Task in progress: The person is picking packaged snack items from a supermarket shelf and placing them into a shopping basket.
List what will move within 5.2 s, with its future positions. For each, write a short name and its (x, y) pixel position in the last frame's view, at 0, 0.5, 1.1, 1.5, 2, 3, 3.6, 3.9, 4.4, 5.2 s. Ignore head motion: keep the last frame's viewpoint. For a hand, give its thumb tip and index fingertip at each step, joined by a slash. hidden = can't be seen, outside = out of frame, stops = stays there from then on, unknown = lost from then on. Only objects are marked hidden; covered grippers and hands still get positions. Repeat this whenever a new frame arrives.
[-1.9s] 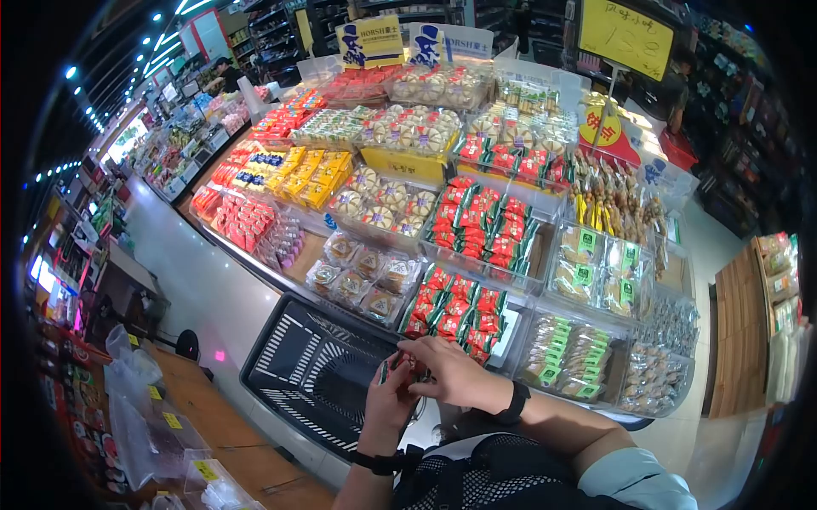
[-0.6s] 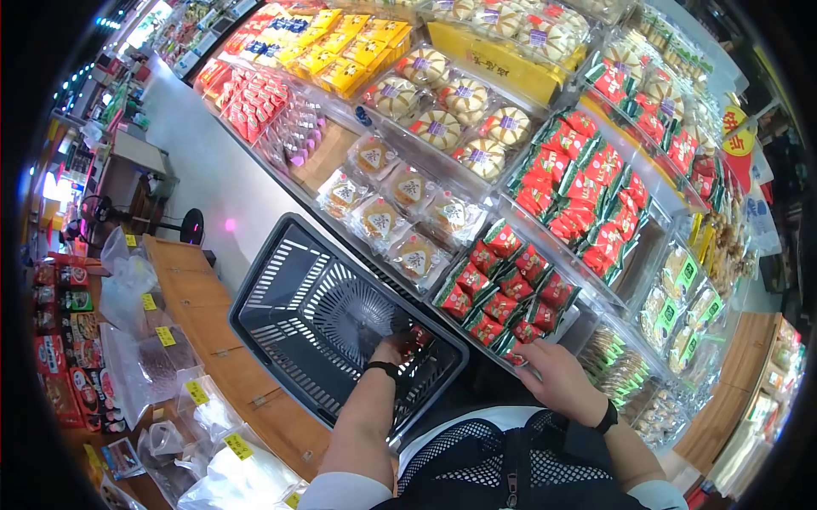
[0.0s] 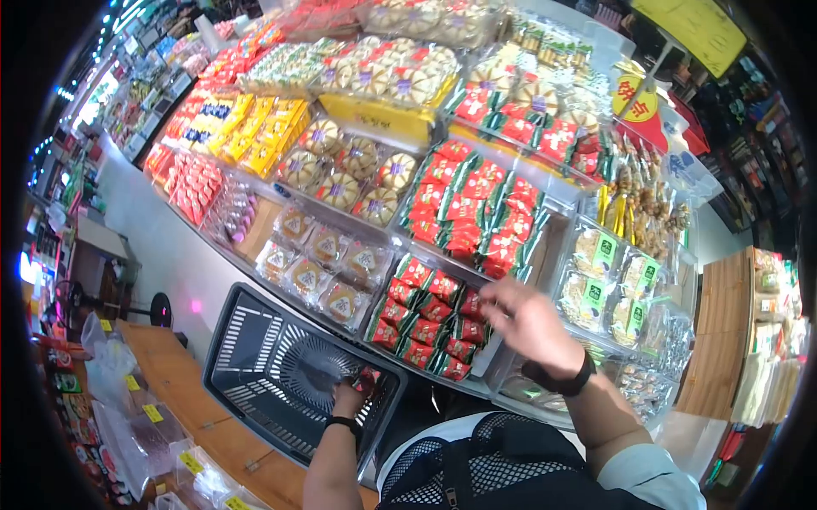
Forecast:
red and green snack packet: (499, 261) (507, 258) (488, 326) (456, 323) (464, 319) (329, 375) (356, 404) (356, 408) (356, 415) hidden
red and green snack packet: hidden (533, 195) (533, 195) (527, 195) (513, 288) (331, 374) (361, 400) (365, 400) (367, 405) hidden
red and green snack packet: hidden hidden hidden hidden hidden hidden hidden hidden (540, 195) (486, 319)
left hand: (369, 389)/(351, 381) (371, 369)/(368, 358) (455, 304)/(470, 293) (441, 311)/(453, 299) (449, 305)/(467, 296) (315, 376)/(316, 371) (353, 400)/(346, 397) (345, 398)/(341, 398) (347, 367)/(342, 362) (460, 314)/(466, 305)
right hand: (489, 311)/(491, 296) (505, 270)/(521, 246) (495, 317)/(500, 295) (520, 232)/(524, 214) (514, 307)/(517, 284) (479, 315)/(479, 308) (495, 295)/(496, 288) (493, 295)/(495, 288) (534, 207)/(540, 188) (482, 334)/(485, 311)

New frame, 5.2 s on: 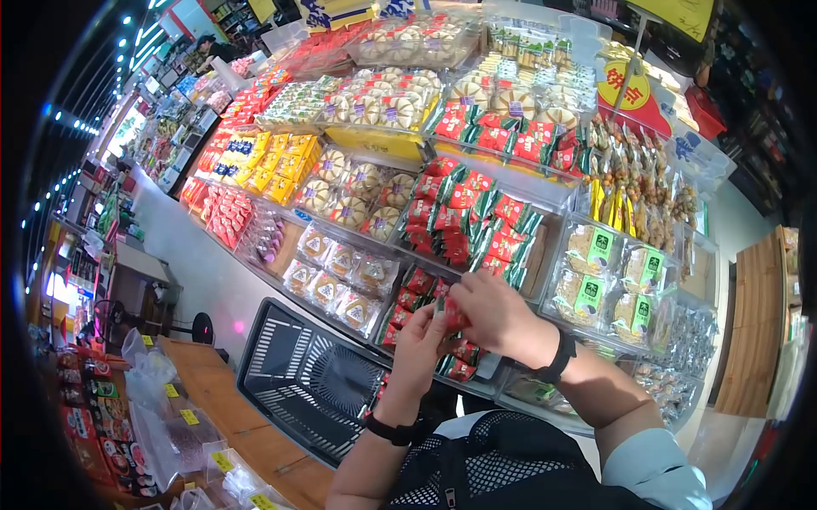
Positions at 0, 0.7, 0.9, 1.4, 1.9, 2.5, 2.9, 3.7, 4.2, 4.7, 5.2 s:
red and green snack packet: (452, 314) (422, 348) (426, 347) (427, 345) (368, 340) (370, 374) (366, 370) stops
red and green snack packet: (511, 210) (501, 204) (507, 211) (451, 328) (362, 341) (363, 379) (358, 371) hidden hidden hidden hidden
red and green snack packet: hidden hidden hidden hidden hidden hidden hidden (447, 238) (454, 234) (461, 237) (414, 320)
left hand: (439, 312)/(449, 305) (402, 338)/(401, 328) (409, 342)/(411, 336) (421, 338)/(427, 329) (351, 348)/(353, 346) (362, 369)/(355, 371) (367, 364)/(352, 361) (402, 324)/(408, 313) (397, 323)/(409, 310) (388, 329)/(400, 322) (399, 329)/(406, 321)
right hand: (461, 330)/(461, 309) (508, 213)/(516, 199) (515, 222)/(526, 204) (459, 340)/(456, 312) (453, 319)/(462, 302) (480, 289)/(490, 287) (477, 286)/(487, 284) (462, 248)/(460, 228) (457, 248)/(466, 227) (470, 250)/(475, 227) (429, 336)/(429, 309)

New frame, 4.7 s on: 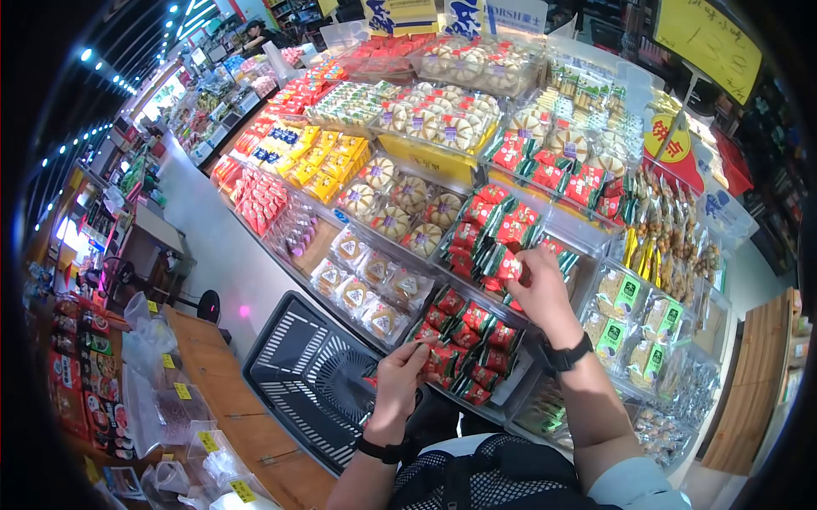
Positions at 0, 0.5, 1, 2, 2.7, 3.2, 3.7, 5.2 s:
red and green snack packet: (506, 266) (451, 340) (356, 359) (363, 389) hidden hidden hidden hidden
red and green snack packet: hidden hidden hidden hidden (515, 239) (453, 347) (436, 355) (360, 363)
red and green snack packet: hidden hidden hidden hidden hidden (509, 268) (503, 268) (355, 363)
left hand: (422, 345)/(434, 339) (433, 347)/(440, 340) (344, 365)/(345, 363) (356, 388)/(346, 381) (455, 365)/(460, 358) (443, 342)/(451, 335) (427, 350)/(433, 348) (354, 361)/(345, 361)
right hand: (512, 280)/(520, 259) (464, 357)/(469, 333) (501, 323)/(511, 314) (504, 317)/(514, 314) (523, 260)/(533, 243) (480, 335)/(483, 312) (509, 285)/(518, 264) (497, 311)/(506, 310)

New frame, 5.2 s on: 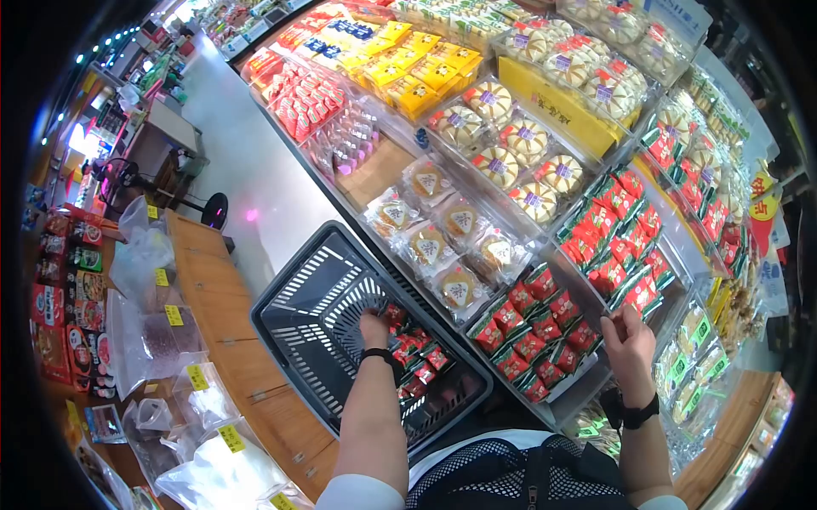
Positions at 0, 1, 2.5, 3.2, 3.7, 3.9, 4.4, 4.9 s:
red and green snack packet: hidden (646, 232) (565, 382) (553, 375) (367, 335) (364, 344) (380, 332) (379, 333)
red and green snack packet: hidden hidden (646, 228) (568, 382) (370, 336) (367, 345) (382, 336) hidden
left hand: (387, 313)/(376, 311) (449, 363)/(446, 351) (563, 380)/(562, 356) (559, 374)/(561, 360) (365, 329)/(363, 325) (365, 336)/(358, 335) (383, 327)/(365, 317) (396, 334)/(384, 322)
right hand: (608, 321)/(617, 324) (632, 250)/(651, 218) (651, 250)/(658, 229) (575, 395)/(580, 366) (615, 328)/(629, 322) (613, 321)/(624, 317) (611, 319)/(619, 313) (612, 320)/(626, 311)

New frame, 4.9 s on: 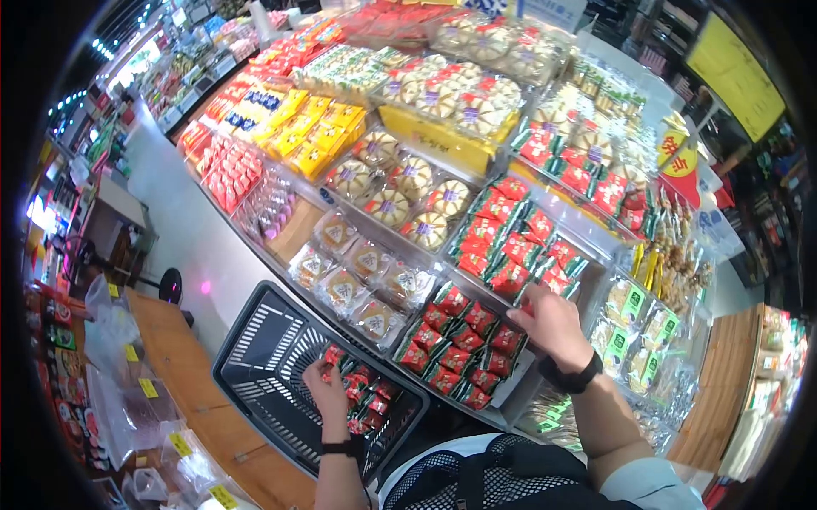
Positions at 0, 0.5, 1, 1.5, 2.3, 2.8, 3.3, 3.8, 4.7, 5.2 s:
red and green snack packet: (493, 210) (496, 210) (460, 363) (431, 373) (432, 367) (384, 364) (314, 394) (321, 393) (318, 402) (318, 402)
red and green snack packet: hidden hidden (514, 220) (494, 220) (474, 320) (394, 376) (315, 397) (322, 395) (319, 409) (319, 409)
red and green snack packet: hidden hidden hidden hidden hidden hidden hidden hidden (503, 196) (519, 251)
left hand: (335, 370)/(322, 362) (455, 400)/(458, 392) (442, 356)/(455, 338) (428, 368)/(436, 350) (403, 359)/(426, 337) (383, 361)/(376, 349) (312, 390)/(306, 387) (320, 390)/(307, 383) (374, 400)/(366, 386) (430, 383)/(429, 363)
right hand: (515, 316)/(529, 304) (495, 229)/(504, 203) (470, 382)/(469, 352) (490, 240)/(492, 223) (486, 322)/(489, 308) (424, 379)/(422, 361) (499, 299)/(504, 301) (498, 296)/(503, 298) (504, 206)/(509, 183) (501, 273)/(506, 254)

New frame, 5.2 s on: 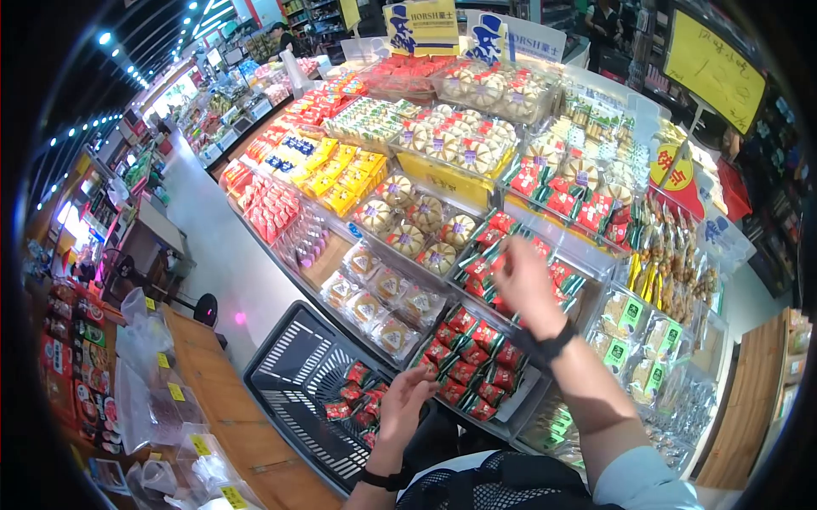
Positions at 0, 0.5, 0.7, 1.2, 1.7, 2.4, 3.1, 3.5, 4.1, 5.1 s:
red and green snack packet: (500, 264) (421, 374) (417, 377) (421, 373) (425, 362) (378, 384) (336, 408) (334, 409) hidden hidden
red and green snack packet: hidden (487, 234) (484, 235) (489, 253) (439, 362) (383, 387) (338, 409) (337, 409) hidden hidden
red and green snack packet: hidden hidden hidden hidden hidden hidden hidden (504, 294) (513, 294) (457, 385)
left hand: (427, 378)/(428, 363) (413, 368)/(421, 355) (408, 372)/(415, 359) (408, 365)/(418, 352) (422, 375)/(422, 363) (381, 380)/(375, 365) (348, 413)/(332, 404) (347, 424)/(337, 414) (386, 393)/(376, 383) (445, 366)/(460, 364)
right hand: (487, 283)/(489, 266) (476, 267)/(484, 248) (491, 246)/(493, 229) (487, 277)/(496, 265) (439, 388)/(439, 370) (486, 344)/(492, 326) (522, 301)/(521, 304) (517, 303)/(521, 303) (514, 301)/(520, 291) (534, 330)/(543, 319)

